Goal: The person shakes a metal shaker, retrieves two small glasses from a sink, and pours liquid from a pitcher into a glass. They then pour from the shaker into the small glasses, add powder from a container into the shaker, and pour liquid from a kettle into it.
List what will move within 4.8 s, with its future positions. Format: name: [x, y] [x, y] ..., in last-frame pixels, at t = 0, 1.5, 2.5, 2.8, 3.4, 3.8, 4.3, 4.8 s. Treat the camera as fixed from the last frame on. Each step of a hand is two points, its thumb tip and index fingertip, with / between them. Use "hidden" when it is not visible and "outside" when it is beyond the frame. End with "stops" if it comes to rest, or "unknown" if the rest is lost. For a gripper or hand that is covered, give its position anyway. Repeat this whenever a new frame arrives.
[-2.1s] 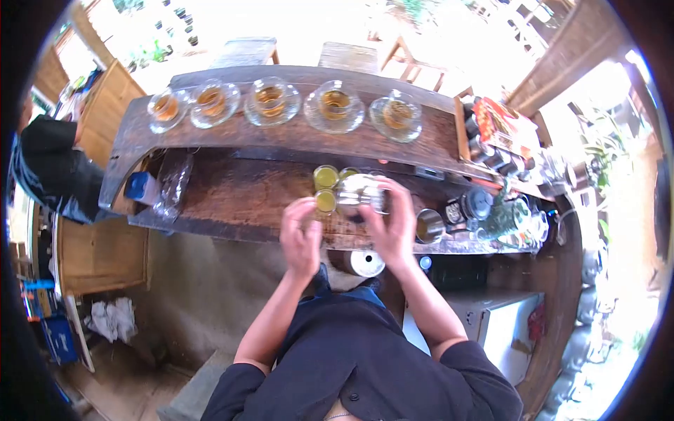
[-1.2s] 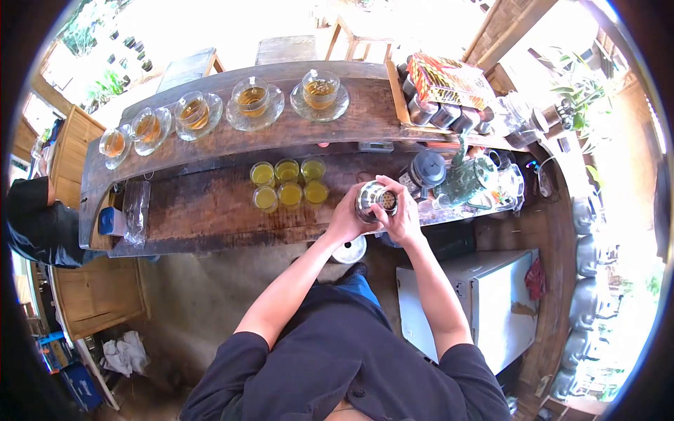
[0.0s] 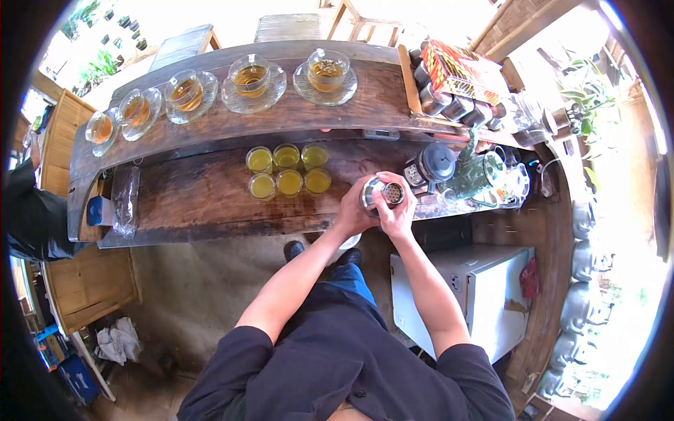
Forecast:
steel shaker body: [370, 202] [385, 210] hidden hidden hidden hidden [378, 200] [387, 213]
steel shaker strainer lid: [384, 194] [389, 195] [381, 197] [381, 196] [382, 197] [378, 197] [386, 190] [406, 200]
small steel shaker cap: hidden hidden hidden hidden [390, 191] [391, 188] [393, 185] [424, 196]
left hand: [389, 217]/[376, 177] [395, 222]/[393, 177] [389, 211]/[394, 177] [391, 214]/[395, 179] [391, 214]/[394, 180] [391, 209]/[393, 177] [395, 214]/[375, 163] [387, 228]/[376, 185]
right hand: [375, 191]/[383, 177] [419, 201]/[419, 180] [394, 204]/[387, 183] [392, 204]/[393, 177] [381, 197]/[391, 178] [378, 188]/[385, 181] [366, 202]/[408, 168] [381, 215]/[440, 187]

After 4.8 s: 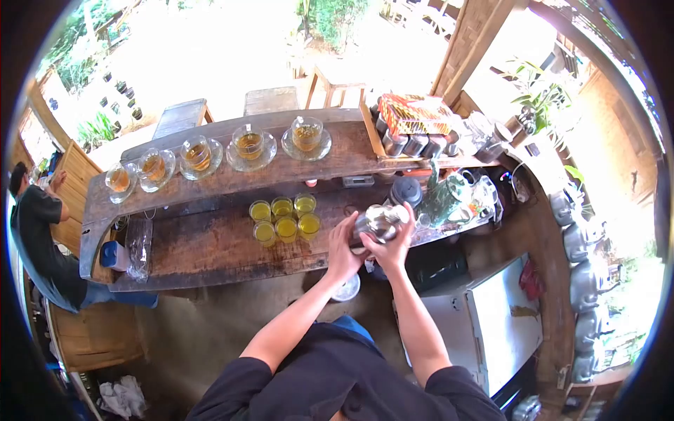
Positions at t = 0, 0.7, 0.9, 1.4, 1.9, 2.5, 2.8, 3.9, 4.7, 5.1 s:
steel shaker body: [364, 229] [464, 367] [391, 337] [404, 378] [328, 368] [191, 370] [168, 291] [238, 347] [300, 344] [345, 398]
steel shaker strainer lid: [380, 221] [514, 380] [432, 332] [446, 377] [386, 375] outside [204, 305] [320, 373] [370, 362] [424, 419]
small steel shaker cap: [394, 215] [532, 388] [456, 328] [467, 377] [418, 379] outside [229, 319] [371, 391] [406, 374] outside
left hand: [371, 250]/[354, 213] [443, 353]/[465, 349] [386, 346]/[379, 320] [398, 378]/[392, 353] [337, 370]/[327, 345] [185, 352]/[129, 331] [184, 302]/[153, 258] [245, 347]/[212, 309] [301, 338]/[281, 324] [323, 366]/[319, 364]
right hand: [362, 236]/[405, 204] [467, 407]/[526, 335] [405, 357]/[445, 318] [408, 411]/[468, 366] [321, 395]/[409, 363] outside/[272, 385] [161, 329]/[239, 281] [247, 404]/[369, 317] [289, 383]/[378, 330] outside/[460, 381]

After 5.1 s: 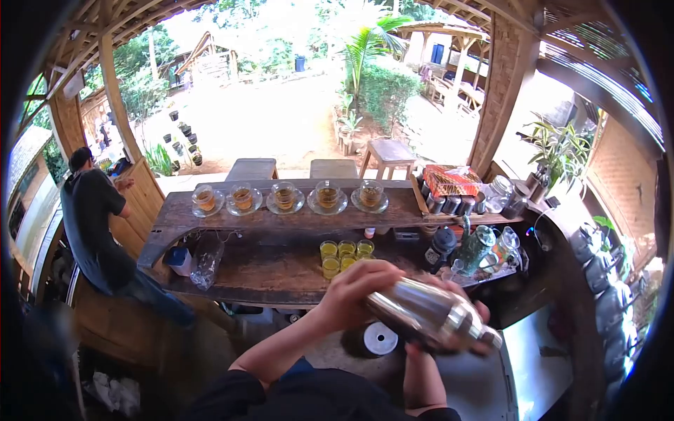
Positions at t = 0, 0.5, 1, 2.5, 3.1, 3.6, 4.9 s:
steel shaker body: [411, 309] [396, 309] [392, 314] [351, 307] [373, 312] [369, 310] [383, 317]
steel shaker strainer lid: [464, 327] [442, 325] [434, 332] [388, 313] [409, 311] [410, 311] [434, 338]
small steel shaker cap: [489, 340] [466, 336] [456, 342] [410, 317] [432, 311] [434, 310] [460, 352]
left hand: [394, 300]/[398, 275] [388, 310]/[396, 280] [385, 316]/[391, 289] [354, 323]/[352, 288] [376, 330]/[373, 299] [365, 329]/[362, 297] [370, 313]/[375, 282]
right hand: [401, 346]/[483, 296] [388, 332]/[458, 297] [385, 345]/[446, 298] [354, 333]/[406, 293] [378, 327]/[426, 294] [371, 332]/[425, 294] [366, 348]/[443, 307]

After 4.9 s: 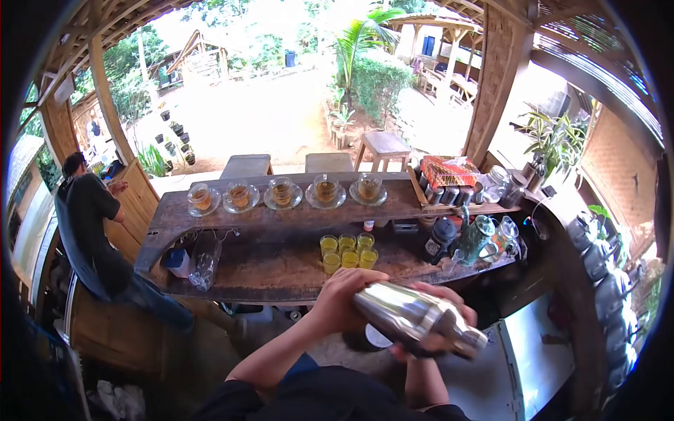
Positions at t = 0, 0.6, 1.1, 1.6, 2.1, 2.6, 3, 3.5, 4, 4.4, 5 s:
steel shaker body: [394, 310] [363, 298] [359, 297] [353, 301] [355, 305] [364, 301] [405, 318] [389, 310] [382, 306] [411, 336] [380, 319]
steel shaker strainer lid: [447, 329] [404, 298] [403, 299] [390, 298] [394, 308] [407, 297] [460, 331] [442, 322] [432, 309] [477, 354] [437, 329]
small steel shaker cap: [473, 342] [429, 298] [429, 302] [413, 292] [419, 311] [430, 290] [490, 339] [470, 329] [460, 311] [503, 365] [467, 334]
left hand: [379, 307]/[383, 276] [365, 320]/[366, 287] [361, 314]/[355, 283] [357, 320]/[352, 291] [358, 319]/[354, 291] [362, 323]/[362, 294] [385, 313]/[392, 285] [376, 313]/[377, 280] [375, 322]/[373, 289] [388, 321]/[386, 291] [378, 326]/[367, 293]
right hand: [380, 343]/[456, 298] [368, 320]/[426, 282] [360, 319]/[413, 281] [356, 320]/[402, 281] [355, 330]/[402, 286] [375, 318]/[415, 278] [403, 359]/[476, 302] [393, 350]/[452, 297] [383, 333]/[438, 284] [411, 393]/[492, 314] [388, 356]/[449, 300]

